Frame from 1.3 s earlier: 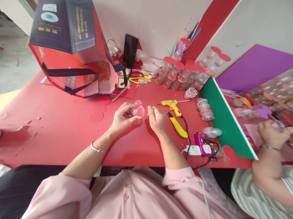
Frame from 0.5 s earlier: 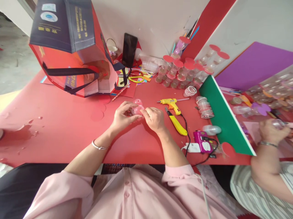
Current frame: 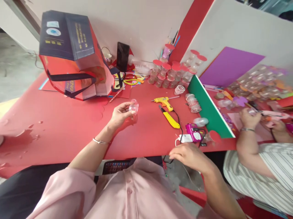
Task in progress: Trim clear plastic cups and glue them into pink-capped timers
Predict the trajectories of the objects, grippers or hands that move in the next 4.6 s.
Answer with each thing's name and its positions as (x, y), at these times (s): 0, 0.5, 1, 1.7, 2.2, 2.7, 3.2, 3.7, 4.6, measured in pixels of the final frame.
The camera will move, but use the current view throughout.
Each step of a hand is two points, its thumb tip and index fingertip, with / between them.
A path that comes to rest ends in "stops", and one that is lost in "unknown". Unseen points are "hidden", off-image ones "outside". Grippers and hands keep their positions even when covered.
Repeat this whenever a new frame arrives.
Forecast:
clear plastic dome cup: (134, 109) (141, 113) (138, 108) (139, 108) (143, 111) (136, 106) (140, 106) (139, 107) (138, 109)
left hand: (136, 113)/(133, 105) (142, 112)/(141, 112) (141, 106)/(138, 106) (139, 106)/(137, 107) (143, 107)/(143, 109) (136, 103)/(135, 104) (140, 106)/(138, 102) (135, 103)/(137, 103) (132, 101)/(137, 106)
right hand: (169, 152)/(172, 159) (185, 131)/(180, 137) (152, 104)/(151, 103) (178, 169)/(178, 167) (154, 95)/(148, 97) (138, 93)/(136, 95) (152, 102)/(149, 102) (151, 105)/(147, 100) (150, 105)/(145, 111)

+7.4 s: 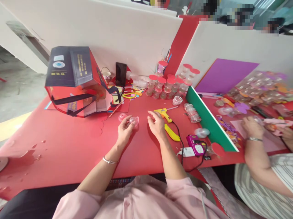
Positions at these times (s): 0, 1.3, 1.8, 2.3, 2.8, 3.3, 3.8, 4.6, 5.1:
right hand: (150, 117)/(148, 111) (158, 102)/(158, 104) (162, 104)/(160, 111) (163, 104)/(163, 103) (152, 107)/(151, 105) (147, 114)/(147, 110) (159, 118)/(167, 116) stops

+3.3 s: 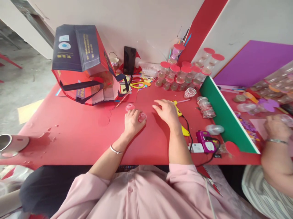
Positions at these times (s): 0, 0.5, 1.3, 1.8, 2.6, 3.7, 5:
clear plastic dome cup: (142, 117) (144, 118) (145, 119) (145, 119) (145, 119) (124, 124) (152, 142)
yellow hot glue gun: (174, 104) (174, 104) (174, 104) (174, 104) (175, 106) (174, 106) (155, 112)
left hand: (144, 118)/(142, 114) (146, 121)/(143, 114) (135, 111)/(133, 108) (130, 105)/(127, 103) (147, 122)/(144, 112) (127, 124)/(122, 119) (153, 144)/(153, 134)
right hand: (156, 105)/(155, 101) (168, 110)/(177, 109) (170, 110)/(177, 109) (170, 111)/(177, 109) (171, 108)/(178, 107) (171, 107)/(177, 107) (148, 119)/(155, 111)

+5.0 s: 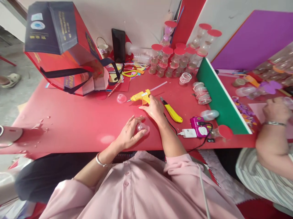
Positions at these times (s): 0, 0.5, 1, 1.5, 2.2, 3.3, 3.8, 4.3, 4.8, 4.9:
clear plastic dome cup: (143, 128) (115, 122) (138, 109) (135, 106) (135, 119) (140, 128) (132, 107) (134, 108) stops
yellow hot glue gun: (142, 96) (147, 94) (148, 91) (150, 88) (159, 87) (156, 100) (160, 98) (154, 100) stops
left hand: (144, 130)/(145, 121) (119, 124)/(118, 115) (137, 105)/(145, 111) (133, 100)/(137, 106) (137, 121)/(137, 116) (141, 130)/(139, 122) (128, 106)/(132, 103) (129, 105)/(135, 106) (130, 106)/(136, 108) (130, 106)/(136, 109)
right hand: (141, 108)/(147, 99) (145, 104)/(152, 97) (150, 100)/(152, 96) (146, 102)/(154, 89) (151, 95)/(162, 93) (156, 105)/(162, 103) (155, 103)/(163, 104) (151, 105)/(158, 104) (152, 105)/(157, 103) (152, 105)/(157, 102)

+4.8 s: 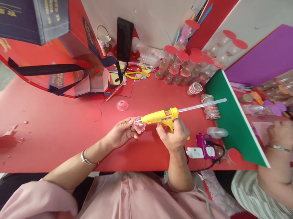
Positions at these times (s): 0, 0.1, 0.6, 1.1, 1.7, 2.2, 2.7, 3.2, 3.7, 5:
right hand: (161, 121)/(167, 119) (161, 122)/(167, 118) (162, 122)/(167, 118) (163, 121)/(168, 119) (165, 121)/(168, 117) (166, 120)/(169, 117) (168, 119)/(170, 123) (170, 120)/(171, 121) stops

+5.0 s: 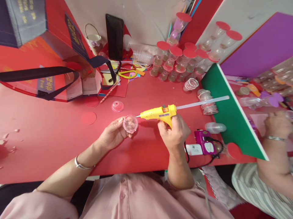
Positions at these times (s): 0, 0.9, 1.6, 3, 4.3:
clear plastic dome cup: (130, 123) (127, 120) (127, 119) (127, 121) (127, 118)
left hand: (123, 120)/(132, 122) (120, 116)/(130, 118) (119, 116)/(129, 118) (120, 117)/(129, 118) (120, 116)/(127, 116)
right hand: (166, 119)/(167, 119) (167, 120)/(166, 117) (152, 122)/(166, 116) (163, 120)/(166, 116) (163, 122)/(164, 117)

